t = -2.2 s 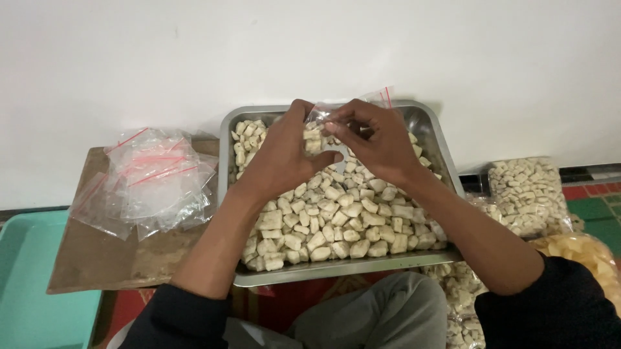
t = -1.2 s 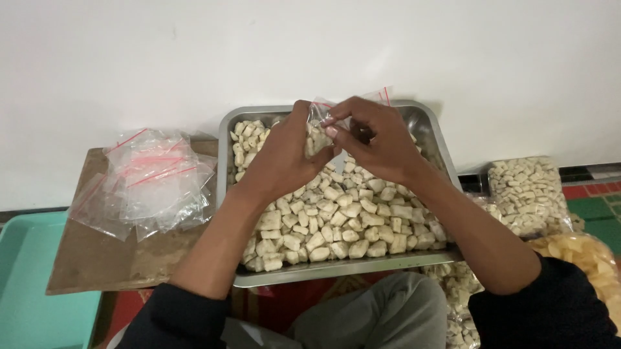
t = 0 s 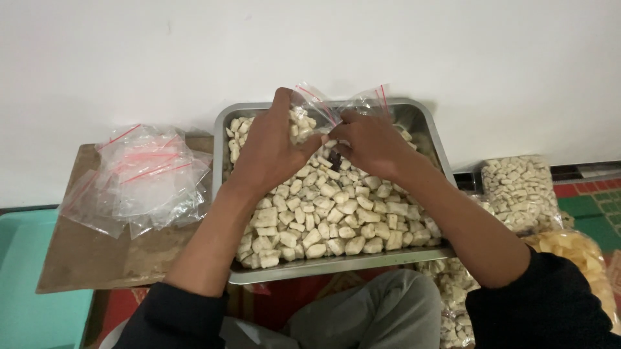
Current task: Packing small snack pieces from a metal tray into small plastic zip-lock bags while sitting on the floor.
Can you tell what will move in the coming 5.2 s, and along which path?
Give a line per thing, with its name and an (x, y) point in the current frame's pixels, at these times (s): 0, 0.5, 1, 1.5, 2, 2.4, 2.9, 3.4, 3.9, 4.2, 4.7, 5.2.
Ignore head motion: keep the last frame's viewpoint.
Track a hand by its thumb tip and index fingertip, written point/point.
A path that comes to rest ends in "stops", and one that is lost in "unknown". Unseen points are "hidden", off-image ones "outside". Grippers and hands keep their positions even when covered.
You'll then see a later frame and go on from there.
small zip-lock bag of snack pieces: (305, 116) (305, 118) (307, 121) (306, 125) (314, 135) (313, 133) (315, 132) (317, 130) (307, 116) (312, 118) (313, 120) (315, 131)
pale snack piece: hidden hidden (335, 107) (326, 119) hidden hidden hidden hidden hidden hidden hidden hidden
pale snack piece: hidden hidden hidden hidden hidden hidden hidden hidden hidden (336, 147) (342, 96) (326, 115)
left hand: (323, 141)/(302, 104) (319, 140)/(302, 109) (325, 143)/(304, 113) (320, 144)/(300, 120) (324, 161)/(309, 128) (325, 158)/(312, 123) (325, 152)/(312, 118) (323, 153)/(310, 127) (312, 136)/(295, 113) (317, 140)/(303, 110) (317, 141)/(300, 115) (323, 153)/(312, 125)
right hand: (339, 148)/(338, 142) (329, 157)/(334, 156) (345, 112)/(337, 102) (335, 118)/(333, 110) (328, 134)/(327, 126) (326, 131)/(326, 125) (330, 127)/(330, 118) (329, 122)/(334, 125) (341, 151)/(342, 144) (341, 152)/(343, 144) (347, 102)/(336, 83) (336, 122)/(338, 113)

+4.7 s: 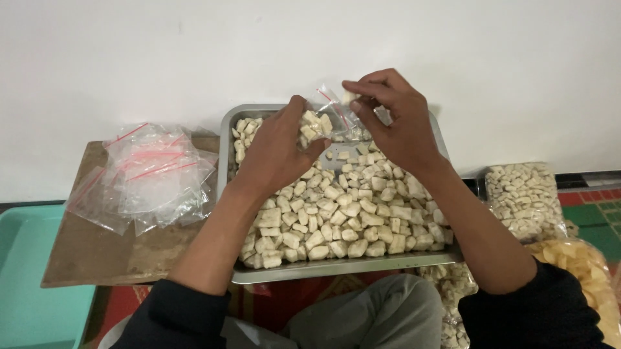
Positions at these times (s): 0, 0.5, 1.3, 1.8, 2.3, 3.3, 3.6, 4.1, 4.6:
small zip-lock bag of snack pieces: (319, 120) (321, 131) (320, 134) (320, 130) (323, 124) (314, 120) (314, 119) (318, 123) (319, 131)
pale snack piece: (349, 97) (333, 115) hidden hidden hidden hidden hidden hidden hidden
pale snack piece: hidden hidden hidden hidden hidden (342, 156) (343, 154) (346, 98) (329, 124)
left hand: (323, 141)/(306, 115) (328, 153)/(318, 125) (332, 160)/(321, 126) (332, 159)/(316, 117) (330, 145)/(316, 123) (324, 137)/(309, 108) (320, 136)/(305, 108) (324, 142)/(309, 117) (327, 151)/(312, 123)
right hand: (354, 103)/(344, 83) (342, 123)/(345, 113) (336, 125)/(333, 119) (344, 116)/(337, 115) (343, 114)/(338, 111) (356, 99)/(353, 100) (350, 157)/(347, 153) (349, 108)/(351, 90) (339, 123)/(340, 118)

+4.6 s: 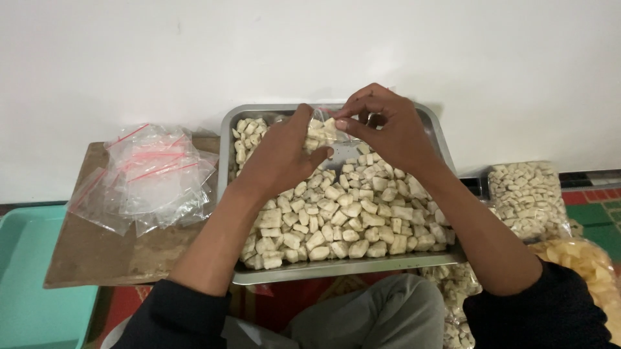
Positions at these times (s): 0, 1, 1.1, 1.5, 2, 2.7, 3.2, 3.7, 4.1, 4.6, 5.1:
small zip-lock bag of snack pieces: (320, 132) (322, 133) (322, 132) (321, 129) (319, 128) (305, 110) (313, 114) (311, 117) (316, 125) (318, 131) (320, 136)
pale snack piece: hidden hidden hidden hidden hidden hidden hidden (339, 104) (333, 111) (330, 118) hidden
left hand: (328, 151)/(313, 123) (337, 152)/(319, 130) (337, 152)/(317, 132) (338, 151)/(316, 128) (334, 148)/(315, 122) (317, 127)/(292, 103) (332, 136)/(303, 107) (330, 133)/(296, 102) (326, 144)/(304, 113) (330, 149)/(310, 124) (337, 156)/(313, 129)
right hand: (340, 124)/(341, 118) (336, 124)/(335, 122) (337, 121)/(335, 117) (337, 122)/(336, 116) (337, 126)/(335, 122) (340, 142)/(331, 132) (337, 144)/(337, 141) (354, 111)/(348, 99) (346, 111)/(341, 103) (342, 118)/(336, 111) (340, 127)/(325, 126)

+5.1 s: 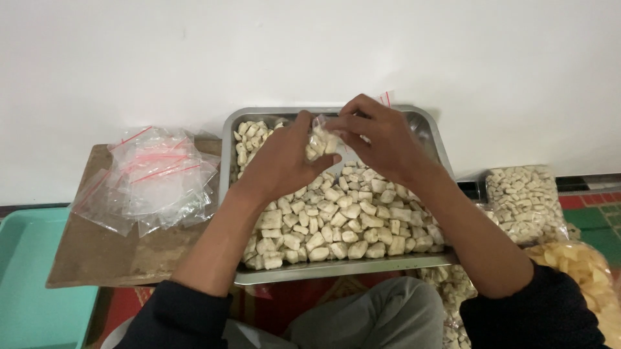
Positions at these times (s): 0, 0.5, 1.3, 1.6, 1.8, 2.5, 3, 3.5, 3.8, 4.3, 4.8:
small zip-lock bag of snack pieces: (321, 139) (323, 133) (317, 132) (318, 129) (319, 128) (321, 130) (305, 112) (308, 113) (309, 114) (312, 116) (318, 123)
left hand: (337, 158)/(314, 132) (338, 154)/(314, 126) (335, 149)/(311, 122) (333, 145)/(312, 120) (334, 151)/(313, 122) (336, 154)/(316, 127) (320, 126)/(294, 109) (324, 130)/(296, 111) (325, 130)/(297, 112) (325, 134)/(300, 113) (338, 140)/(308, 112)
right hand: (340, 130)/(326, 129) (351, 110)/(350, 100) (336, 135)/(332, 128) (342, 129)/(334, 126) (346, 127)/(340, 121) (350, 124)/(340, 121) (337, 161)/(334, 154) (332, 161)/(322, 162) (349, 154)/(331, 147) (340, 159)/(331, 156) (352, 106)/(347, 87)

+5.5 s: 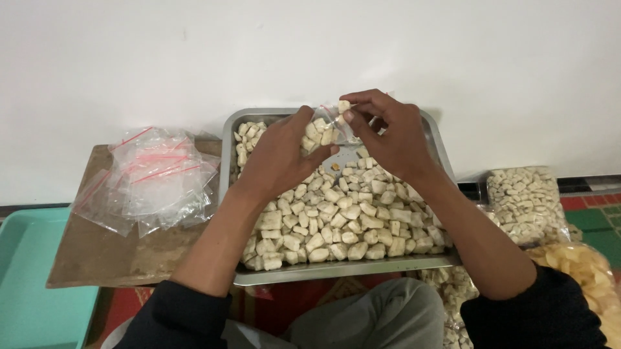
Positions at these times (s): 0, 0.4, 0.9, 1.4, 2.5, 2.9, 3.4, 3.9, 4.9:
small zip-lock bag of snack pieces: (321, 131) (320, 133) (321, 135) (323, 138) (319, 137) (319, 136) (305, 115) (307, 115) (321, 133)
pale snack piece: (343, 107) (329, 123) hidden hidden hidden hidden hidden hidden hidden
left hand: (335, 150)/(314, 126) (333, 152)/(314, 126) (335, 157)/(315, 128) (331, 165)/(322, 120) (336, 162)/(322, 125) (336, 161)/(322, 124) (324, 135)/(290, 97) (328, 135)/(291, 96) (336, 154)/(309, 114)
right hand: (350, 113)/(344, 100) (344, 121)/(336, 115) (334, 130)/(334, 123) (334, 130)/(333, 127) (330, 140)/(326, 132) (336, 136)/(329, 128) (343, 134)/(336, 127) (344, 165)/(330, 154) (342, 123)/(343, 97)

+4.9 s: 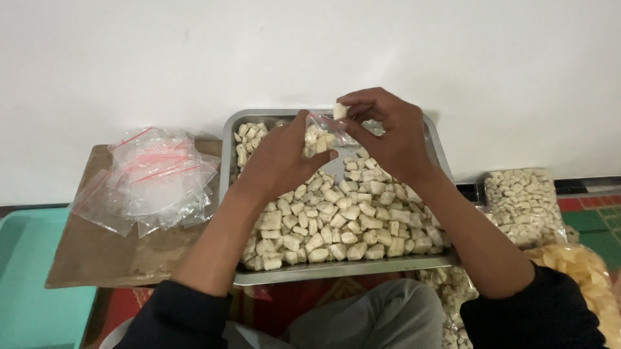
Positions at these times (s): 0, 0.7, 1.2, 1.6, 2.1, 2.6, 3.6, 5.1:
small zip-lock bag of snack pieces: (320, 135) (319, 132) (319, 136) (324, 131) (323, 137) (330, 129) (327, 149) (330, 146)
pale snack piece: (340, 111) (329, 126) hidden hidden hidden hidden hidden hidden
left hand: (335, 156)/(309, 116) (335, 152)/(312, 127) (337, 157)/(315, 126) (337, 157)/(316, 122) (333, 166)/(317, 125) (335, 127)/(325, 119) (322, 135)/(322, 134) (325, 126)/(318, 131)
right hand: (341, 125)/(342, 100) (338, 123)/(334, 117) (335, 130)/(329, 128) (347, 118)/(340, 113) (338, 124)/(332, 123) (349, 117)/(346, 111) (339, 133)/(339, 131) (338, 125)/(340, 126)

